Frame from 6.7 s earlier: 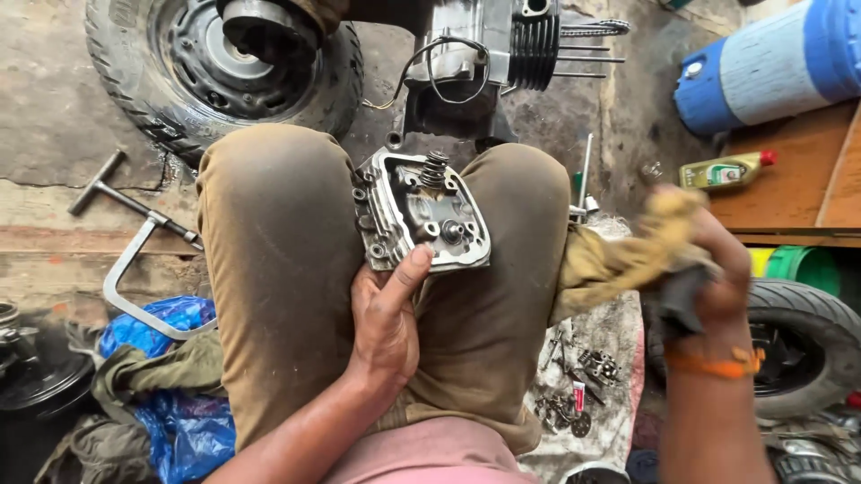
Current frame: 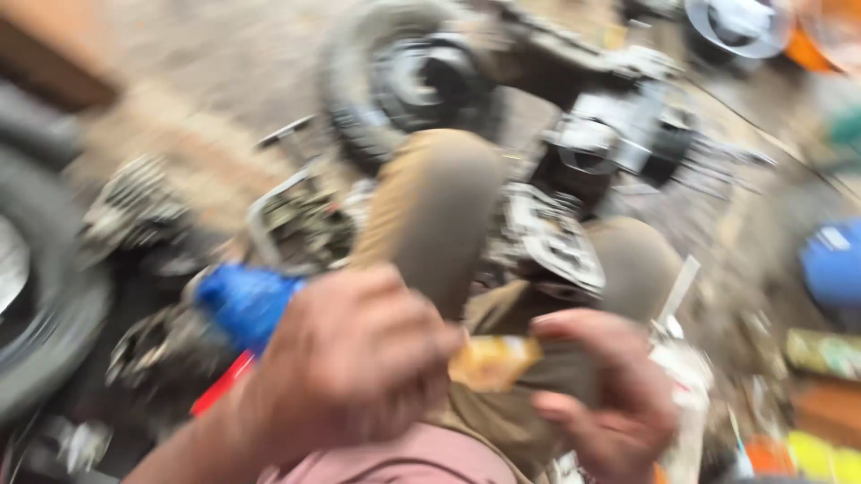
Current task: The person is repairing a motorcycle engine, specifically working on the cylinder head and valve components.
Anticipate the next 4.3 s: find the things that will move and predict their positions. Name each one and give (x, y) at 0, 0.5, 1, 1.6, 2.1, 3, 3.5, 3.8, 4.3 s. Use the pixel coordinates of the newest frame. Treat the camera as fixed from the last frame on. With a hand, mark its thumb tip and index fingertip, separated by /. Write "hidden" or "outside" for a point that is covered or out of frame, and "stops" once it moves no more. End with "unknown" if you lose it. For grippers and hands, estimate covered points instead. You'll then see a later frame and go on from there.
small yellow plastic packet: (492, 360) (590, 427) outside (570, 313) (533, 315) (502, 348) (390, 262) (258, 242) (272, 294)
small green valve stem seal: hidden hidden hidden hidden hidden hidden (639, 331) (627, 266) (609, 271)

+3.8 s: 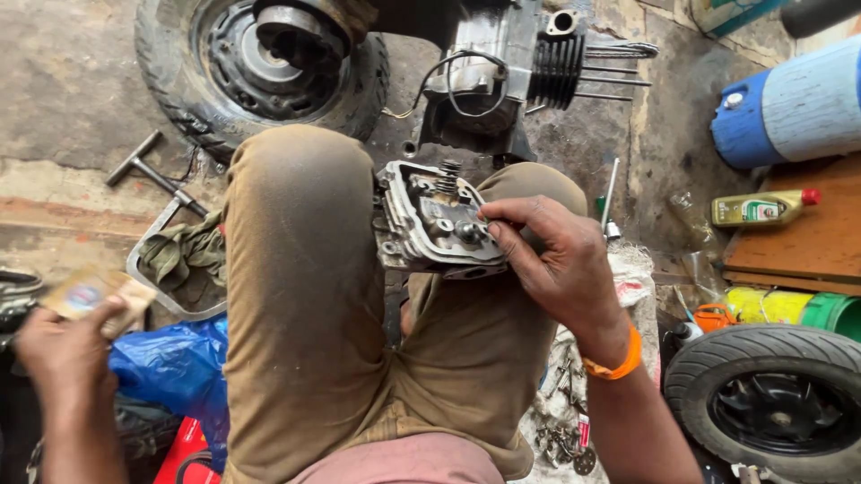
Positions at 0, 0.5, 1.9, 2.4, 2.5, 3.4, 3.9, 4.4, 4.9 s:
small yellow plastic packet: (98, 298) (169, 334) (173, 331) (163, 316) (166, 313) (175, 330) (179, 333) hidden hidden
small green valve stem seal: (484, 219) (470, 228) (459, 235) (465, 228) (466, 227) (466, 239) stops
left hand: (121, 300)/(97, 284) (181, 340)/(162, 342) (191, 329)/(157, 338) (187, 323)/(149, 327) (189, 321)/(151, 324) (201, 333)/(160, 339) (205, 334)/(160, 342) (193, 338)/(162, 344) (187, 332)/(154, 334)
right hand: (497, 227)/(489, 209) (486, 234)/(481, 215) (494, 230)/(487, 202) (471, 244)/(469, 220) (470, 245)/(468, 224) (493, 240)/(488, 214) (466, 252)/(490, 238) (556, 217)/(546, 213) (558, 211)/(552, 188)

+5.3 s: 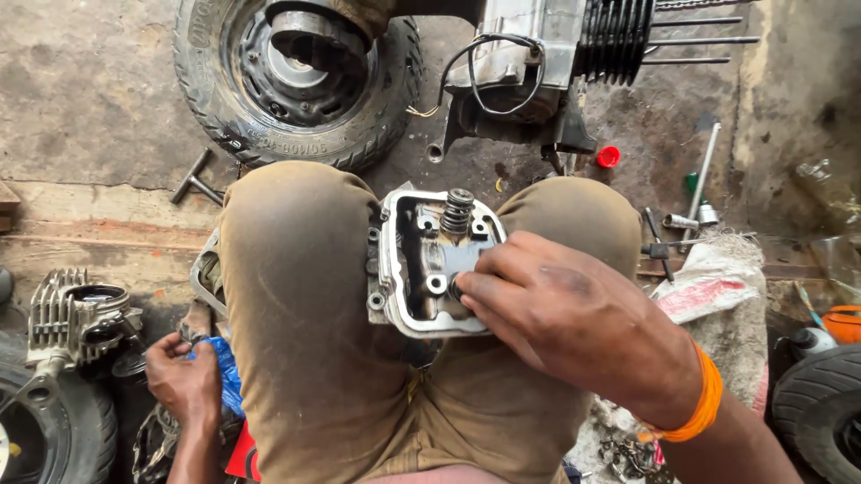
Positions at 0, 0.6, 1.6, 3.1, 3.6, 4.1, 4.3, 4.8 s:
metal cylinder head: (433, 262) (433, 262) (403, 222) (474, 259) (457, 252) (457, 232) (477, 228) (499, 117)
small green valve stem seal: (457, 285) (499, 285) stops
steel engine valve: hidden hidden hidden (598, 482) (634, 483) (552, 312) (560, 297) (568, 175)
left hand: (202, 341)/(175, 339) (336, 318)/(312, 300) (471, 304)/(469, 251) (483, 440)/(419, 294) (476, 420)/(405, 291) (470, 352)/(411, 261) (500, 363)/(449, 261) (546, 196)/(454, 93)
right hand: (470, 314)/(467, 289) (786, 267)/(771, 271) (623, 335)/(624, 330) outside outside (589, 351)/(572, 295) (574, 338)/(586, 284) (577, 231)/(547, 239)

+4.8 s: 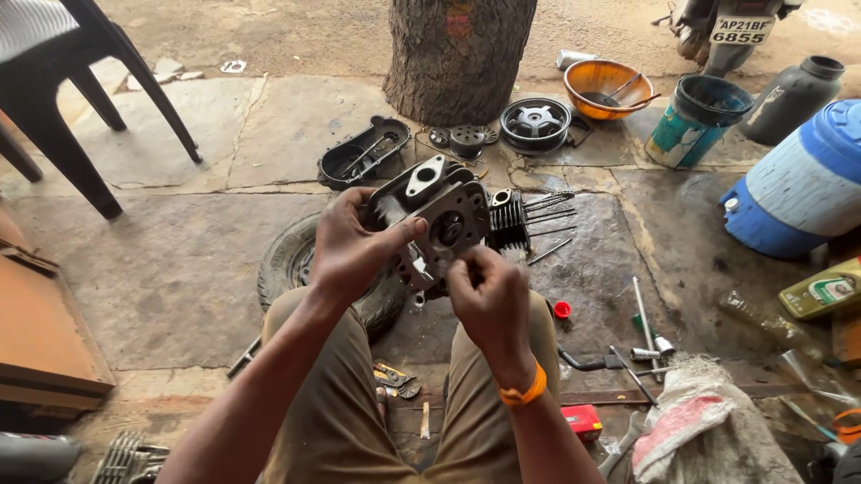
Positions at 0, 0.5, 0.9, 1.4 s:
metal cylinder head: (428, 222) (430, 220) (429, 239) (425, 308)
steel engine valve: (451, 230) (451, 230) (439, 250) hidden
left hand: (419, 222)/(395, 201) (411, 220)/(392, 190) (413, 234)/(406, 197) (399, 354)/(400, 325)
right hand: (462, 260)/(457, 273) (449, 270)/(501, 202) (435, 248)/(465, 185) (470, 347)/(462, 314)

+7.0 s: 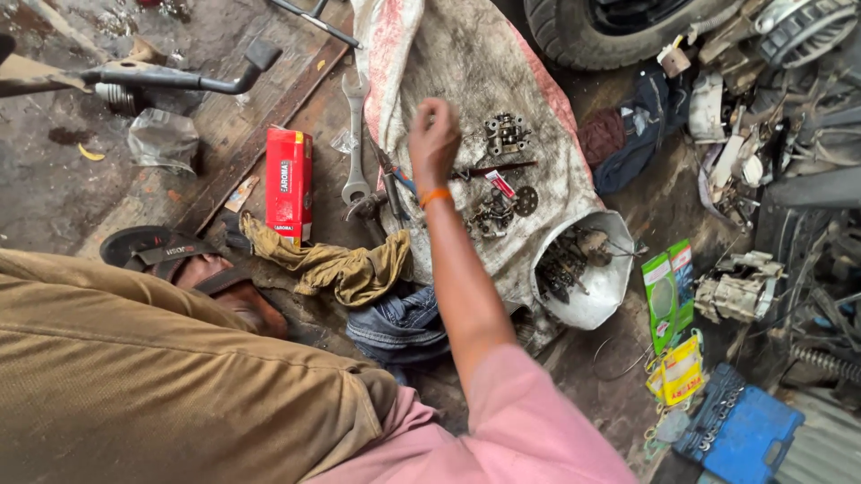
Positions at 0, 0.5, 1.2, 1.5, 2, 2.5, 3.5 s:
right hand: (427, 105)/(422, 112) outside (502, 117)/(510, 120) (512, 127)/(525, 135) (465, 151)/(473, 166) outside outside

